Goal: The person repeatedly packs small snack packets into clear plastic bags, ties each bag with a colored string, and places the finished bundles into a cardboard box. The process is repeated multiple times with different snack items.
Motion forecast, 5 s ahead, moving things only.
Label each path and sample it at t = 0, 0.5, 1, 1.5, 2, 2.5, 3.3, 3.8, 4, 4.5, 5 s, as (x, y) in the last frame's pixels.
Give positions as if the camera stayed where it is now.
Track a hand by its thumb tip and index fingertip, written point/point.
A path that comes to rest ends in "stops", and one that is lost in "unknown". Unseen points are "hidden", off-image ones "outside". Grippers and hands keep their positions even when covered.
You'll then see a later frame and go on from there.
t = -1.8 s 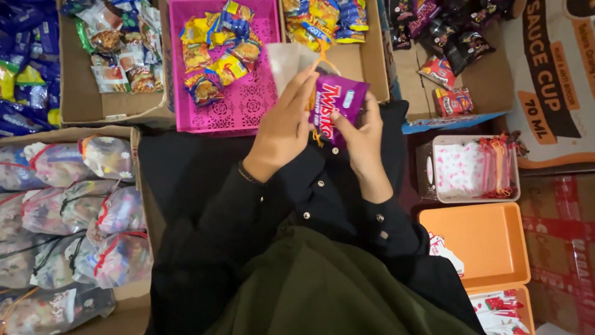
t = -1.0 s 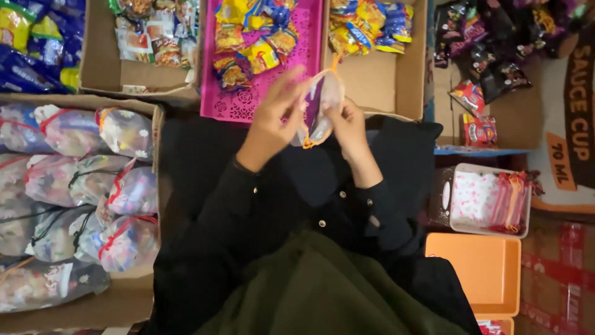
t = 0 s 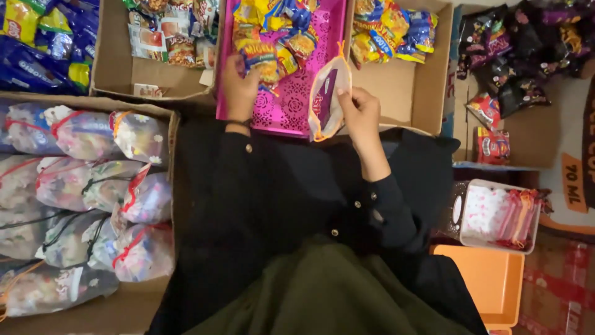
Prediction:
clear pouch with orange drawstring: (329, 98) (328, 108) (333, 138) (348, 155) (363, 151) (340, 146) (291, 88) (301, 96) (316, 104) (337, 164) (348, 175)
blue Migelas noodle packet: (261, 65) (322, 137) (326, 166) (338, 175) (350, 165) (340, 154) (286, 97) (296, 98) (313, 108) hidden hidden
white and green peanut snack packet: hidden hidden hidden hidden hidden hidden (211, 0) outside (225, 52) (318, 175) (336, 177)
left hand: (257, 69)/(248, 57) (302, 137)/(297, 103) (313, 161)/(324, 135) (314, 157)/(326, 143) (344, 145)/(355, 131) (339, 145)/(342, 134) (221, 21)/(192, 7) (181, 12)/outside (231, 63)/(213, 36) (310, 194)/(317, 158) (330, 181)/(335, 165)
right hand: (341, 90)/(346, 109) (341, 108)/(329, 104) (349, 134)/(347, 126) (363, 152)/(359, 147) (371, 154)/(367, 148) (363, 128)/(359, 122) (313, 83)/(318, 84) (325, 79)/(327, 83) (345, 87)/(347, 92) (353, 145)/(353, 144) (353, 165)/(352, 160)

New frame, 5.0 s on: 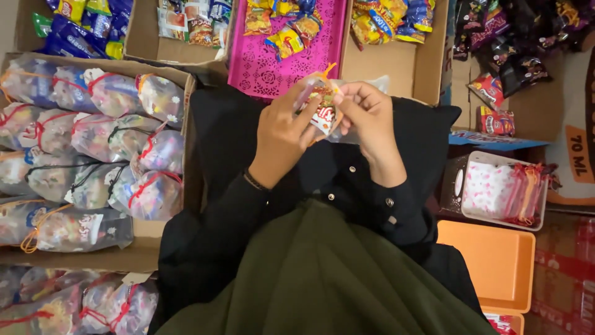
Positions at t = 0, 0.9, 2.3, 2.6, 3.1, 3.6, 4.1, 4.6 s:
clear pouch with orange drawstring: (333, 108) (330, 120) (269, 80) (275, 40) (274, 30) (289, 46) (310, 122) (355, 184)
white and green peanut snack packet: (322, 110) (327, 104) (268, 66) (271, 35) (273, 27) (287, 43) (315, 118) (356, 190)
blue Goriorio cookie packet: hidden hidden hidden hidden outside outside (283, 125) (349, 178)
left hand: (317, 116)/(320, 95) (318, 128)/(320, 123) (251, 87)/(245, 71) outside outside outside (267, 133)/(262, 125) (320, 185)/(325, 183)
right hand: (337, 97)/(337, 95) (356, 86)/(356, 87) (294, 46)/(289, 38) (297, 12)/(290, 0) (300, 15)/(295, 2) (320, 26)/(318, 17) (333, 103)/(332, 93) (377, 159)/(374, 152)

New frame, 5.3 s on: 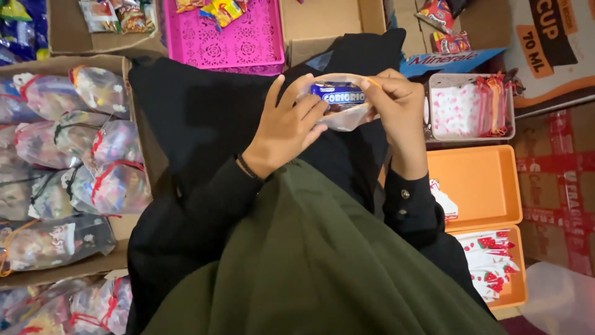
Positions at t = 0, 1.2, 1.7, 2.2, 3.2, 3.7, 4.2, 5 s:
clear pouch with orange drawstring: (342, 102) (380, 107) (382, 128) (408, 135) (402, 123) (400, 118) (395, 104) (390, 103)
blue Goriorio cookie packet: (338, 95) (383, 99) hidden hidden hidden hidden (400, 106) (395, 102)
small white paper tag: hidden hidden hidden hidden (449, 173) (468, 159) (479, 131) (432, 111)
left hand: (328, 122)/(324, 104) (331, 80)/(324, 83) (357, 94)/(356, 96) (397, 99)/(401, 99) (394, 80)/(400, 81) (386, 68)/(398, 67) (381, 45)/(394, 42) (380, 43)/(392, 40)
right hand: (364, 82)/(360, 76) (454, 100)/(440, 90) (438, 109)/(426, 102) (471, 141)/(466, 139) (463, 180)/(458, 177) (478, 160)/(483, 154) (481, 124)/(489, 117) (435, 112)/(480, 96)

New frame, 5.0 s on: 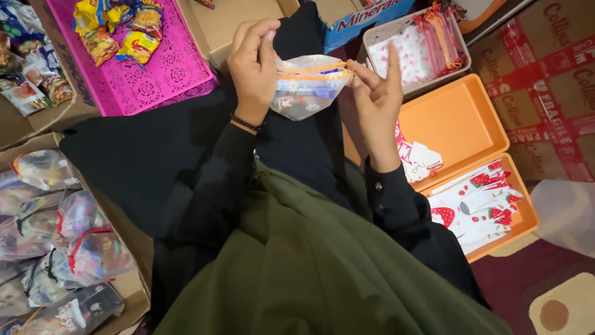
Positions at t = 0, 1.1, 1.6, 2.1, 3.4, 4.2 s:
clear pouch with orange drawstring: (307, 87) (300, 74) (309, 112) (305, 86) (300, 99) (268, 94)
blue Goriorio cookie packet: (311, 84) (306, 72) (314, 115) hidden (304, 96) hidden
small white paper tag: (354, 78) (366, 73) (343, 87) hidden hidden hidden
left hand: (268, 32)/(279, 24) (189, 9)/outside (181, 14)/(190, 1) outside (255, 32)/(261, 26) (270, 101)/(249, 59)
right hand: (357, 79)/(395, 46) (391, 86)/(400, 79) (433, 68)/(428, 86) (333, 13)/outside (357, 54)/(342, 61) (341, 69)/(341, 59)

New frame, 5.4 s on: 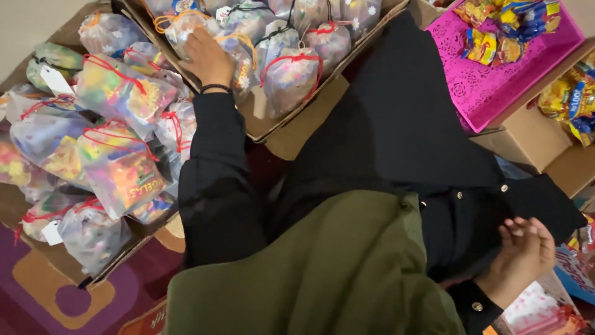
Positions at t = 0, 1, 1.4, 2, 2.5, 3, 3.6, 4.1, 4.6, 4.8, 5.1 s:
clear pouch with orange drawstring: (232, 63) hidden hidden hidden hidden hidden hidden hidden (202, 71) stops
pink-patterned pouch with red drawstring: outside outside (556, 309) outside outside outside outside outside outside outside outside
purple Twistko snack packet: hidden hidden hidden hidden hidden hidden hidden (578, 244) outside outside (591, 226)
left hand: (219, 53)/(196, 30) (419, 112)/(424, 99) (417, 111)/(419, 102) (503, 146)/(512, 145) outside outside (589, 120)/outside (589, 140)/outside outside outside outside
right hand: (530, 225)/(532, 222) (515, 312)/(523, 312) (512, 318)/(517, 318) outside outside outside outside outside/(589, 275) outside outside (594, 234)/outside

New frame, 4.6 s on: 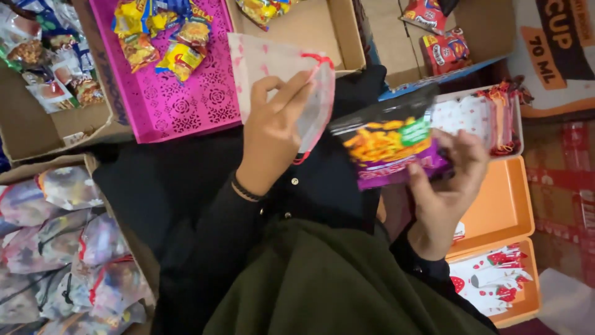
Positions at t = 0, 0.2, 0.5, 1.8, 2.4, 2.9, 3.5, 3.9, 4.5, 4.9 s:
pink-patterned pouch with red drawstring: (284, 86) (296, 90) (273, 84) (240, 116) (129, 87) (133, 75) (165, 99) (208, 174) (230, 158) (209, 147)
purple Twistko snack packet: (390, 140) (358, 150) (340, 161) (252, 139) (118, 85) (119, 76) (147, 98) hidden hidden hidden
yellow Migelas noodle packet: (181, 61) (181, 61) (181, 61) (181, 61) (181, 61) (184, 65) (231, 78) (208, 172) (208, 175) (196, 156)
left hand: (286, 105)/(310, 84) (296, 120)/(327, 94) (319, 136)/(342, 114) (229, 144)/(236, 115) (121, 111)/(92, 69) (126, 92)/(92, 58) (142, 107)/(137, 71) (179, 159)/(191, 124) (204, 165)/(196, 128) (221, 176)/(231, 140)
right hand: (412, 159)/(460, 133) (378, 164)/(388, 145) (352, 159)/(347, 137) (261, 124)/(275, 114) (210, 60)/(210, 60) (191, 78)/(197, 60) (242, 87)/(251, 52) (221, 152)/(212, 139) (236, 157)/(238, 144) (243, 148)/(244, 146)

